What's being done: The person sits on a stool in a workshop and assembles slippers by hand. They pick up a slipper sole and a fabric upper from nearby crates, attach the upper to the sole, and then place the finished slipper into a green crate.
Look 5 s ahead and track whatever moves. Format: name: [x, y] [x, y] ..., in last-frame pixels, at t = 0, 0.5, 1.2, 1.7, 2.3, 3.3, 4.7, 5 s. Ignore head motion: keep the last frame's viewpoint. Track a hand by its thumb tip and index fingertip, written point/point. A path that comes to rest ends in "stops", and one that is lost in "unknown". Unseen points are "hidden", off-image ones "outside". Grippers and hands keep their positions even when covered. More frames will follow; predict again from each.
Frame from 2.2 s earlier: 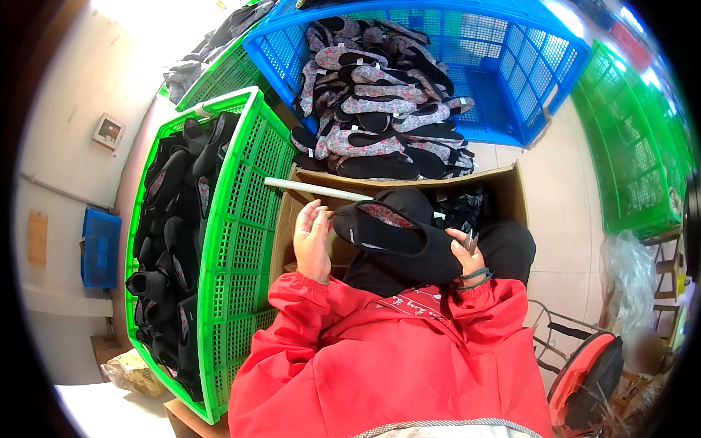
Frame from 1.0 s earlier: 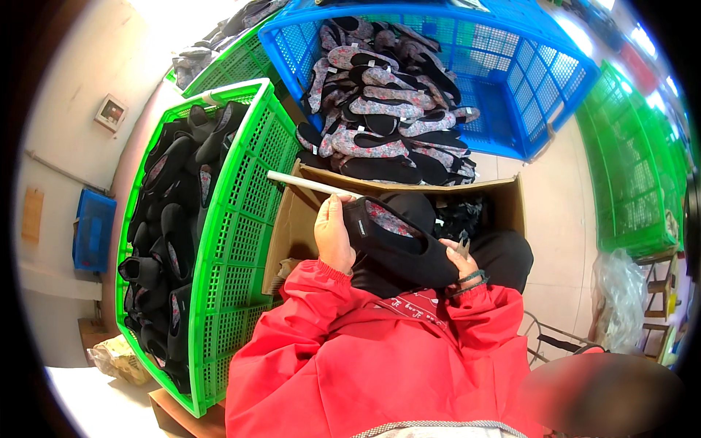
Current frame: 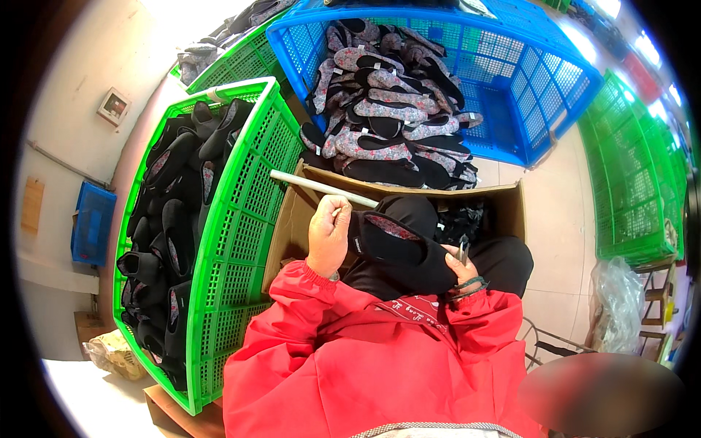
black fabric slipper with floral lining: [400, 250] [399, 267] [389, 266] [387, 264] [386, 265] [385, 268] [479, 240] [469, 236]
small metal thread snips: [462, 251] [459, 269] [399, 235] [390, 239] [388, 240] [384, 244] hidden [496, 242]
left hand: [347, 208]/[348, 210] [354, 217]/[356, 220] [349, 216]/[350, 217] [364, 230]/[372, 229] [370, 234]/[370, 231] [375, 228]/[366, 225] [442, 225]/[448, 221] [438, 226]/[442, 214]
right hand: [448, 255]/[440, 246] [458, 277]/[452, 262] [400, 232]/[399, 225] [396, 240]/[393, 234] [395, 242]/[391, 237] [393, 252]/[387, 243] [482, 238]/[485, 232] [482, 236]/[485, 234]

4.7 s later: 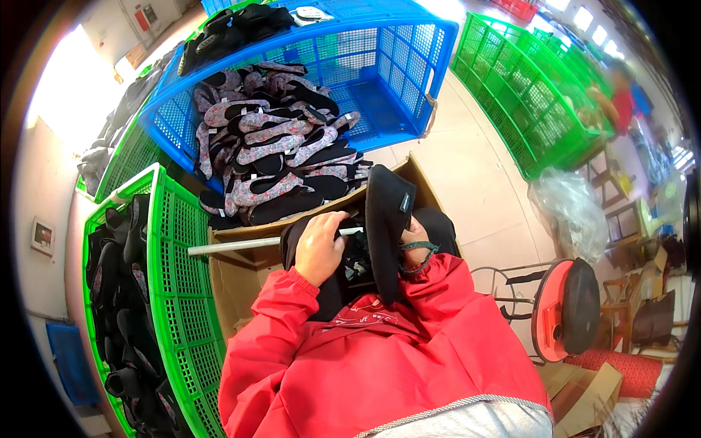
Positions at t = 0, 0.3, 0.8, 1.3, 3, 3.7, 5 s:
black fabric slipper with floral lining: [386, 227] [376, 228] [362, 262] [356, 277] [337, 326] stops
small metal thread snips: hidden [404, 220] [393, 227] [381, 239] [355, 258] [359, 250] [348, 256]
left hand: [341, 232]/[345, 225] [336, 234]/[334, 223] [338, 237]/[332, 229] [342, 242]/[336, 247] [325, 281]/[323, 273] [328, 279]/[327, 272] [318, 271]/[319, 264]
right hand: [388, 224]/[388, 217] [388, 222]/[390, 219] [378, 234]/[381, 235] [370, 249]/[367, 250] [341, 268]/[340, 267] [348, 256]/[338, 254] [335, 278]/[331, 262]

